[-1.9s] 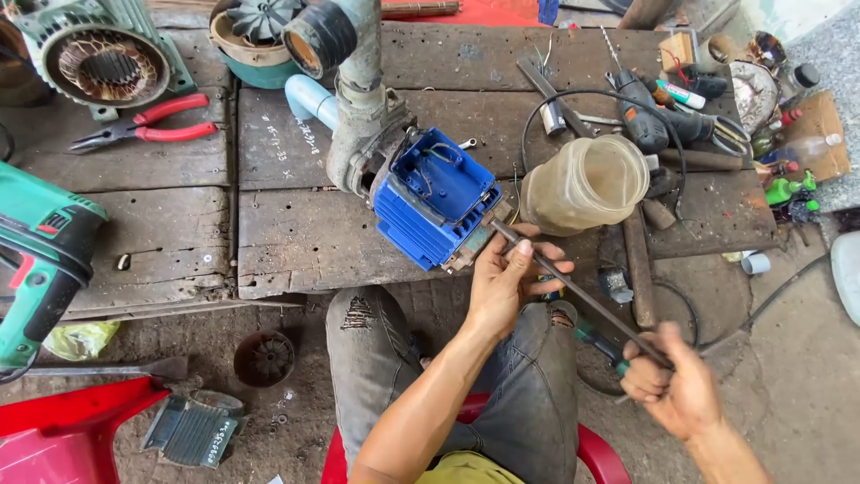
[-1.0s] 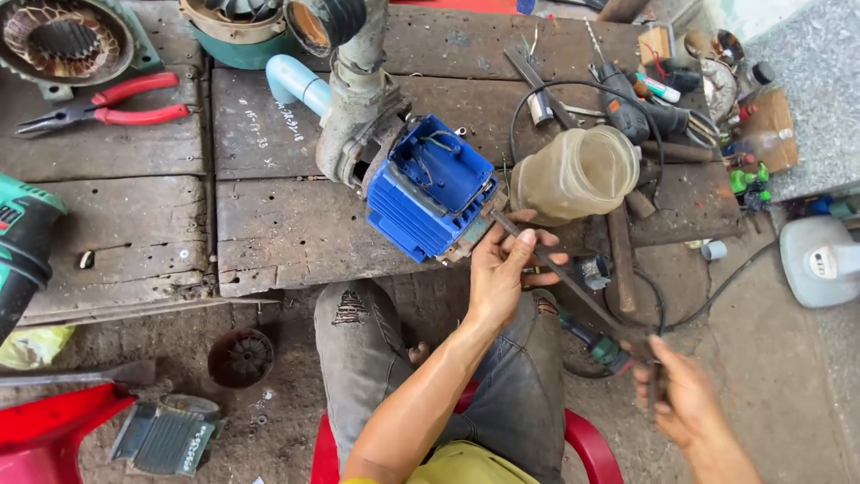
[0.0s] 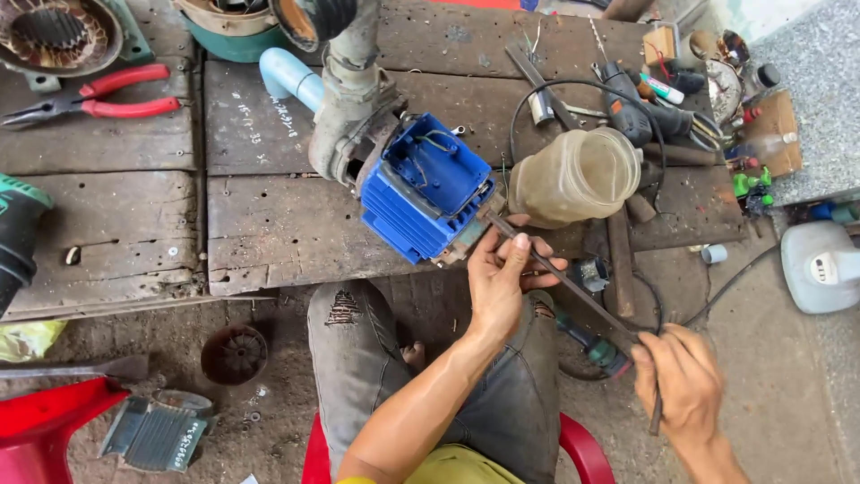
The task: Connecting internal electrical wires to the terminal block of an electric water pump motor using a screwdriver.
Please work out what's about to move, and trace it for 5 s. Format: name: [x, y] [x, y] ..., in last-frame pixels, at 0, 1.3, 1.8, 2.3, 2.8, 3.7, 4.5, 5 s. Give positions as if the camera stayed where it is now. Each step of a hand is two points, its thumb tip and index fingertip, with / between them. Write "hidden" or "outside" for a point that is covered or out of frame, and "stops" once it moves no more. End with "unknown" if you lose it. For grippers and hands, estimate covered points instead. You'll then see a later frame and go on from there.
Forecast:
blue electric water pump with grey pipe: [400, 172] [400, 172] [400, 172] [400, 172] [393, 166] [399, 188] [430, 191] [430, 191]
long dark T-handle socket wrench: [578, 289] [667, 206] [593, 222] [583, 224] stops
small silver spanner: [457, 130] [457, 130] [443, 186] [430, 239] [418, 290] [488, 321] [457, 283] [448, 276]
left hand: [522, 238]/[526, 220] [538, 173]/[534, 149] [462, 118]/[460, 120] [557, 233]/[564, 238] [393, 117]/[357, 70] [373, 217]/[328, 184] [481, 266]/[521, 236] [455, 271]/[489, 197]
right hand: [638, 352]/[644, 349] [716, 277]/[716, 265] [669, 227]/[694, 195] [607, 253]/[560, 227] [431, 297]/[417, 298] [511, 310]/[492, 306] [473, 290]/[459, 281] [468, 285]/[449, 278]

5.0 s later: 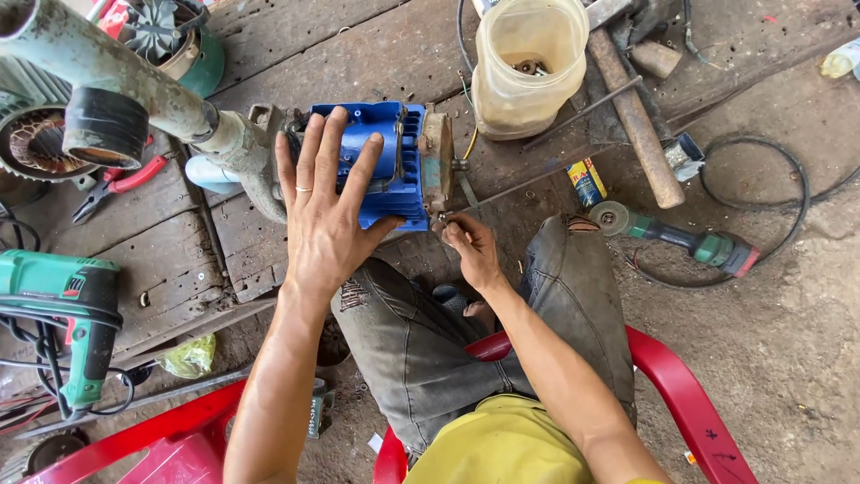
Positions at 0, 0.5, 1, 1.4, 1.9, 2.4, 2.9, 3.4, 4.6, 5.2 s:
small silver spanner: [446, 225] [441, 248] [443, 224] [444, 236] [441, 240] [443, 221] [444, 235] [446, 225] [449, 220] [439, 221]
left hand: [403, 222]/[377, 137] [406, 213]/[380, 140] [406, 216]/[378, 155] [406, 218]/[379, 155] [405, 218]/[375, 158] [402, 219]/[374, 162] [393, 224]/[366, 176] stops
right hand: [451, 229]/[436, 228] [445, 250]/[430, 258] [448, 226]/[428, 232] [447, 241]/[434, 254] [446, 228]/[427, 241] [446, 221]/[427, 233] [447, 223]/[430, 241] [449, 220]/[433, 236] [453, 220]/[442, 235] [442, 223]/[422, 229]

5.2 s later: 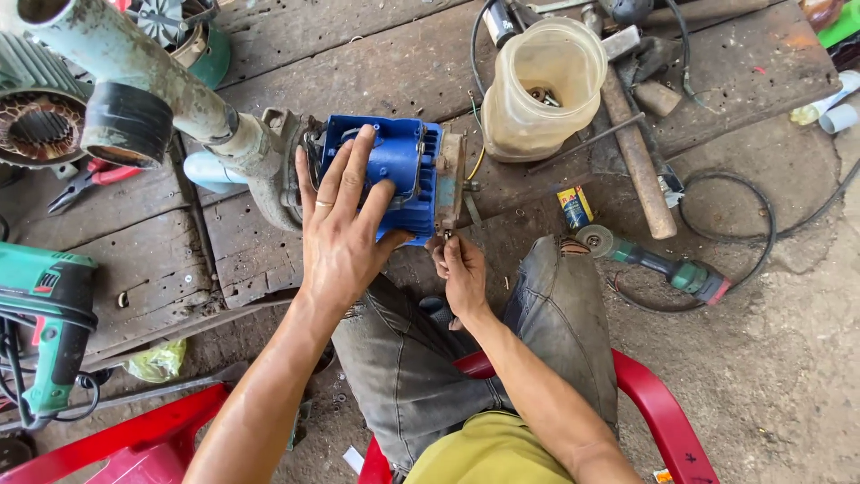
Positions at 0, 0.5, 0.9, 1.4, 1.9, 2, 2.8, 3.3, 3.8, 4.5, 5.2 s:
blue electric water pump with grey pipe: [370, 164] [357, 169] [354, 170] [361, 168] [348, 162] [346, 159] [353, 164] stops
small silver spanner: [447, 239] [452, 239] [452, 241] [452, 245] [553, 206] [560, 146] [457, 207] [458, 102] [472, 200] [458, 113] [505, 165]
left hand: [412, 237]/[386, 197] [407, 223]/[384, 203] [406, 211]/[382, 200] [407, 202]/[387, 190] [444, 229]/[447, 142] [447, 222]/[446, 145] [449, 206]/[452, 152] [440, 216]/[434, 120] [446, 210]/[456, 140] [444, 215]/[444, 142] [335, 172]/[261, 144]
right hand: [453, 243]/[430, 247] [453, 242]/[440, 258] [453, 240]/[439, 262] [451, 240]/[440, 263] [548, 222]/[527, 183] [555, 212]/[536, 153] [424, 187]/[443, 179] [439, 73]/[471, 114] [437, 178]/[462, 187] [429, 114]/[470, 144] [514, 140]/[507, 155]

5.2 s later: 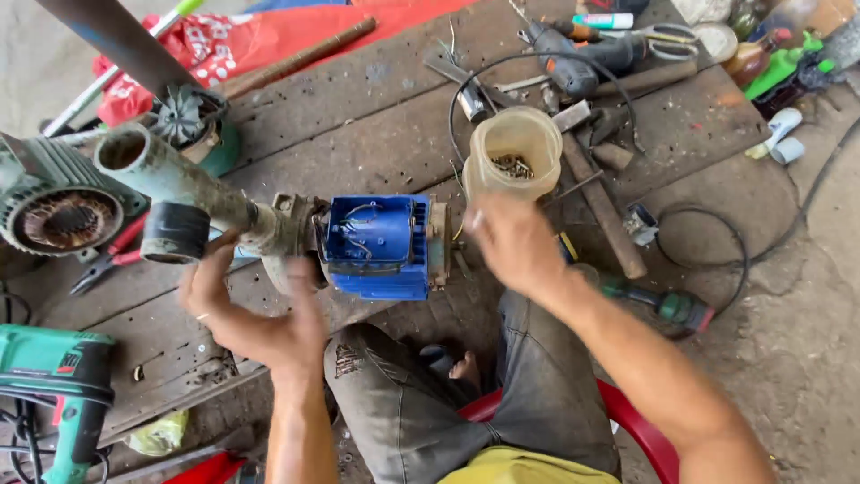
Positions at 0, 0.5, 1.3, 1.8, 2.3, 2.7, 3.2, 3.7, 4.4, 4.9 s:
blue electric water pump with grey pipe: [349, 242] [339, 237] [334, 225] [334, 215] [341, 218] stops
small silver spanner: [474, 225] [452, 281] [471, 259] [433, 312] [408, 288] [413, 283] [412, 289] [411, 294] [396, 307] [394, 304]
left hand: [328, 250]/[266, 233] [273, 168]/[206, 150] [304, 140]/[284, 129] [338, 122]/[326, 107] [403, 292]/[368, 251] [401, 287]/[380, 249] [399, 287]/[381, 250] [398, 294]/[383, 251] [382, 309]/[362, 286] [376, 306]/[358, 286]
right hand: [479, 204]/[476, 216] [443, 288]/[445, 308] [463, 263]/[459, 258] [428, 312]/[425, 301] [426, 291]/[421, 286] [430, 281]/[424, 281] [438, 275]/[432, 278] [429, 293]/[423, 292] [405, 306]/[404, 303] [416, 307]/[403, 300]

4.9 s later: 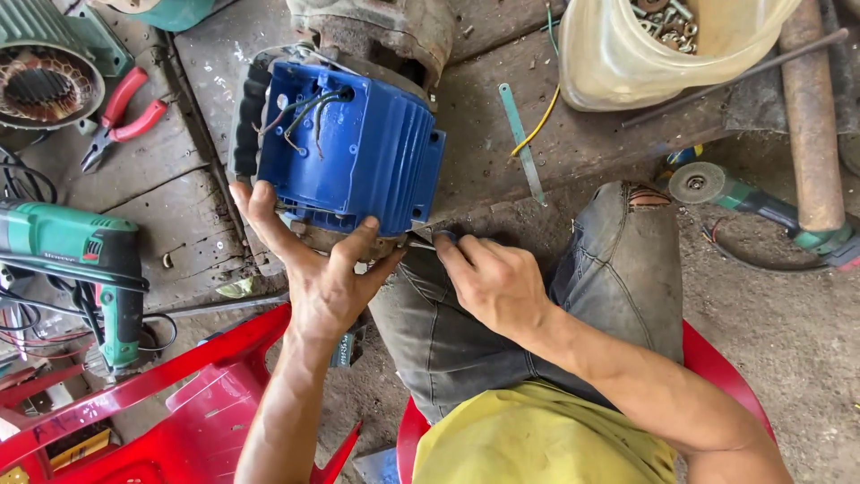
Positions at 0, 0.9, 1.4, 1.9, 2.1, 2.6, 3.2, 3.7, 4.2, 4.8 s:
small silver spanner: [426, 246] hidden hidden [419, 252] [432, 254] [416, 254] [407, 247] [416, 243] [417, 238] [414, 245]
left hand: [402, 243]/[373, 227] [406, 239]/[381, 232] [406, 248]/[382, 230] [404, 242]/[366, 227] [408, 241]/[366, 223] [402, 241]/[371, 221] [404, 243]/[373, 222] [402, 240]/[373, 225] [395, 231]/[370, 226] [334, 231]/[263, 147]
right hand: [454, 253]/[438, 240] [426, 264]/[426, 268] [439, 247]/[436, 249] [428, 256]/[432, 253] [444, 260]/[450, 259] [431, 257]/[429, 249] [417, 252]/[414, 247] [426, 249]/[421, 245] [418, 241]/[414, 248] [437, 237]/[413, 245]

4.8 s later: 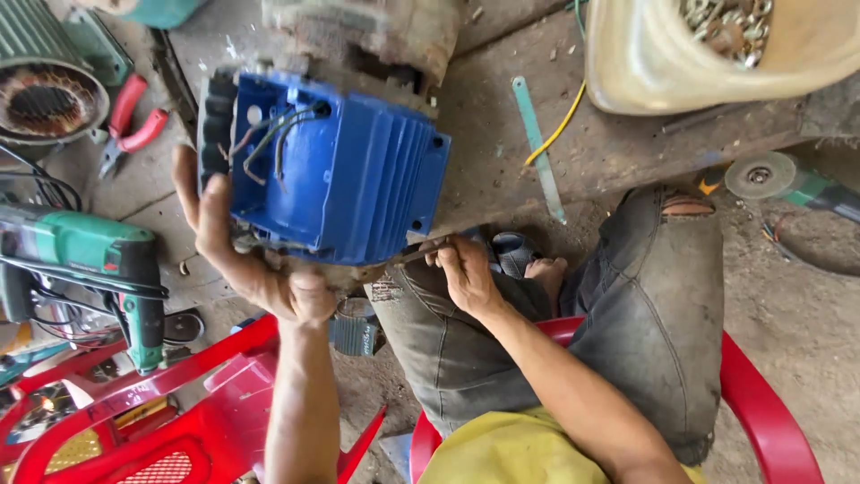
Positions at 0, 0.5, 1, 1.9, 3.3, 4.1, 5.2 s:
blue electric water pump with grey pipe: [333, 141] [348, 138] [343, 141] [322, 147] [332, 128] [328, 137] [350, 113]
small silver spanner: [421, 251] [414, 248] [406, 255] [442, 271] [415, 254] [408, 260] [478, 269]
left hand: [302, 277]/[215, 185] [308, 234]/[259, 208] [298, 243]/[237, 205] [290, 268]/[237, 210] [298, 238]/[250, 206] [285, 257]/[250, 204] [292, 257]/[254, 242]
right hand: [444, 246]/[422, 249] [440, 234]/[427, 258] [428, 230]/[421, 256] [468, 285]/[484, 288] [408, 253]/[410, 264] [420, 264]/[422, 257] [494, 270]/[501, 264]

